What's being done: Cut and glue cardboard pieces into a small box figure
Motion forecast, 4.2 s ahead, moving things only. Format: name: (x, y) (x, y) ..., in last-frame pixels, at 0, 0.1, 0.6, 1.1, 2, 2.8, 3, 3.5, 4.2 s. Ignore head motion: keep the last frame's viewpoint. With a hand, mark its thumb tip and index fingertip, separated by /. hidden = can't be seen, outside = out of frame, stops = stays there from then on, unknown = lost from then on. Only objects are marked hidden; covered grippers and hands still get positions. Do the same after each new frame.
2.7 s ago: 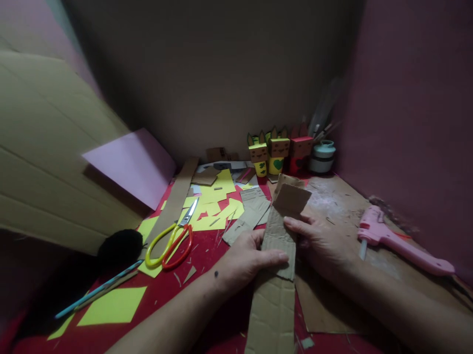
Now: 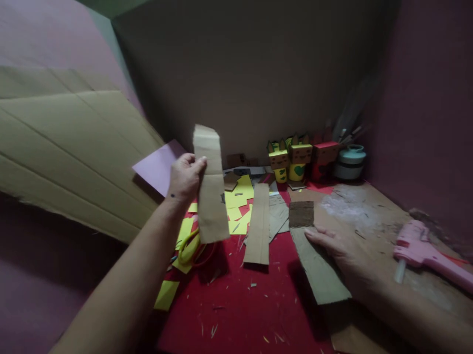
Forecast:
short cardboard piece with folded flap: (315, 254) (316, 255) (295, 264) (294, 264) (294, 261) (293, 263) (293, 268) (294, 267) (292, 262)
creased cardboard strip with black mark: (211, 187) (225, 198) (269, 222) (276, 216) (276, 212) (273, 206) (269, 207) (268, 210) (266, 205)
left hand: (208, 159)/(206, 162) (223, 169)/(221, 172) (266, 202)/(264, 204) (275, 209)/(281, 210) (290, 227)/(275, 207) (290, 223)/(277, 211) (284, 222)/(276, 213) (289, 230)/(286, 226) (287, 226)/(283, 223)
right hand: (299, 232)/(299, 233) (300, 232)/(299, 234) (286, 245)/(295, 245) (285, 250)/(291, 238) (291, 265)/(274, 268) (295, 272)/(275, 251) (294, 271)/(274, 255) (297, 274)/(276, 258) (304, 284)/(274, 261)

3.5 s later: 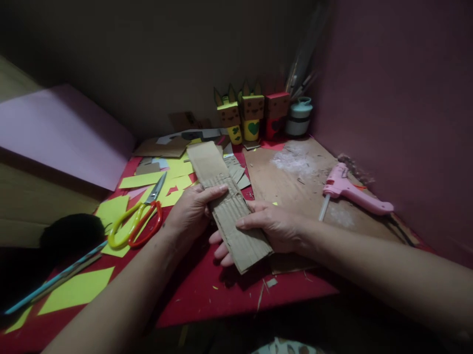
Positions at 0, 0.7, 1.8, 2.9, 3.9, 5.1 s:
short cardboard piece with folded flap: (237, 223) (235, 219) (223, 203) (223, 205) (230, 225) (259, 253)
creased cardboard strip with black mark: (211, 171) (207, 165) (201, 160) (199, 162) (197, 164) (217, 180)
left hand: (233, 188)/(232, 186) (231, 185)/(228, 183) (230, 191)/(230, 183) (229, 193)/(231, 188) (220, 182)/(221, 188) (239, 198)/(240, 190)
right hand: (238, 228)/(220, 218) (242, 236)/(217, 221) (234, 222)/(217, 226) (238, 229)/(220, 224) (231, 231)/(220, 221) (230, 204)/(223, 206)

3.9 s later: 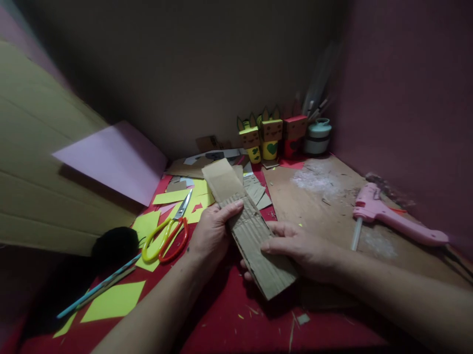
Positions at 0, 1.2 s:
short cardboard piece with folded flap: (257, 246) (290, 280)
creased cardboard strip with black mark: (225, 185) (244, 200)
left hand: (246, 202)/(246, 207) (266, 219)/(265, 210)
right hand: (260, 253)/(246, 241) (258, 225)/(249, 226)

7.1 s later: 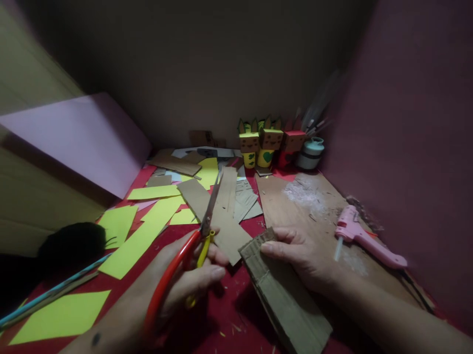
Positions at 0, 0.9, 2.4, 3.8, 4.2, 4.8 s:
red and yellow scissors: (194, 248) (213, 226) hidden hidden (193, 270) (167, 240)
short cardboard piece with folded flap: (285, 293) (275, 286) (297, 283) (293, 293) (292, 290) (297, 283)
left hand: (223, 269)/(224, 257) (246, 239)/(230, 242) unknown
right hand: (261, 248)/(250, 248) (251, 265)/(237, 251) (268, 235)/(259, 241) (266, 248)/(255, 257) (264, 245)/(255, 253) (268, 224)/(258, 232)

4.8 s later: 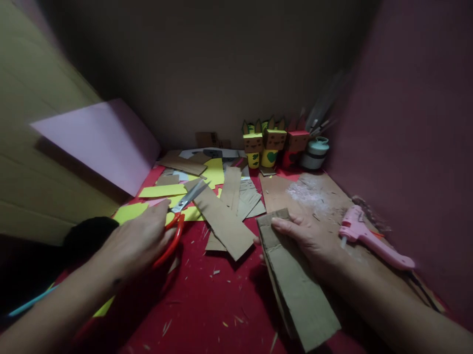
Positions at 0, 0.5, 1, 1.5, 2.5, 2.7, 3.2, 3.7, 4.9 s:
red and yellow scissors: (176, 233) (163, 218) stops
short cardboard piece with folded flap: (297, 277) (288, 264) (283, 251) (277, 245) (309, 245) (298, 253) (282, 248) (277, 252) (276, 249)
creased cardboard strip with black mark: (279, 300) (265, 270) (265, 261) (253, 243) (253, 255) (252, 250) (252, 252) (257, 244) (256, 235)
right hand: (270, 221)/(261, 228) (273, 210)/(269, 220) (283, 197)/(264, 203) (274, 221)/(270, 222) (326, 251)/(300, 233) (318, 259)/(291, 240) (306, 265)/(280, 252) (297, 267)/(278, 252) (290, 260)/(296, 256)

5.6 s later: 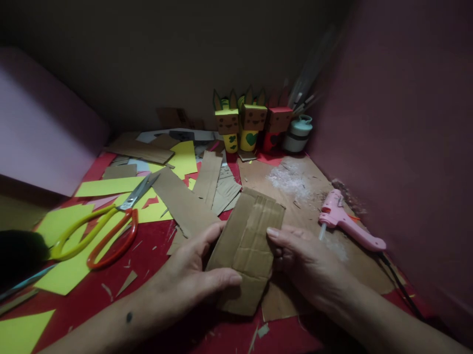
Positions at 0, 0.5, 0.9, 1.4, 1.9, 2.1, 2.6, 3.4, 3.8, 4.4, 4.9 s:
short cardboard piece with folded flap: (253, 254) (255, 254) (260, 251) (255, 259) (257, 251) (249, 245) (246, 245) (253, 254) (261, 271) (254, 257) (253, 271)
creased cardboard strip with black mark: (229, 241) (231, 240) (229, 235) (237, 218) stops
left hand: (247, 274)/(248, 230) (247, 281)/(251, 226) (240, 246)/(235, 214) (247, 274)/(247, 238) (237, 266)/(249, 251) (236, 260)/(243, 248) (233, 270)/(241, 257) (248, 250)/(253, 246) (260, 232)/(253, 242) (256, 230)/(249, 231) (257, 237)/(243, 249)
right hand: (265, 228)/(260, 250) (267, 227)/(257, 244) (274, 221)/(269, 236) (264, 227)/(256, 234) (258, 234)/(260, 255) (263, 243)/(260, 229) (262, 273)/(258, 242) (262, 246)/(261, 233) (266, 222)/(268, 225) (261, 224)/(255, 228) (254, 242)/(254, 250)

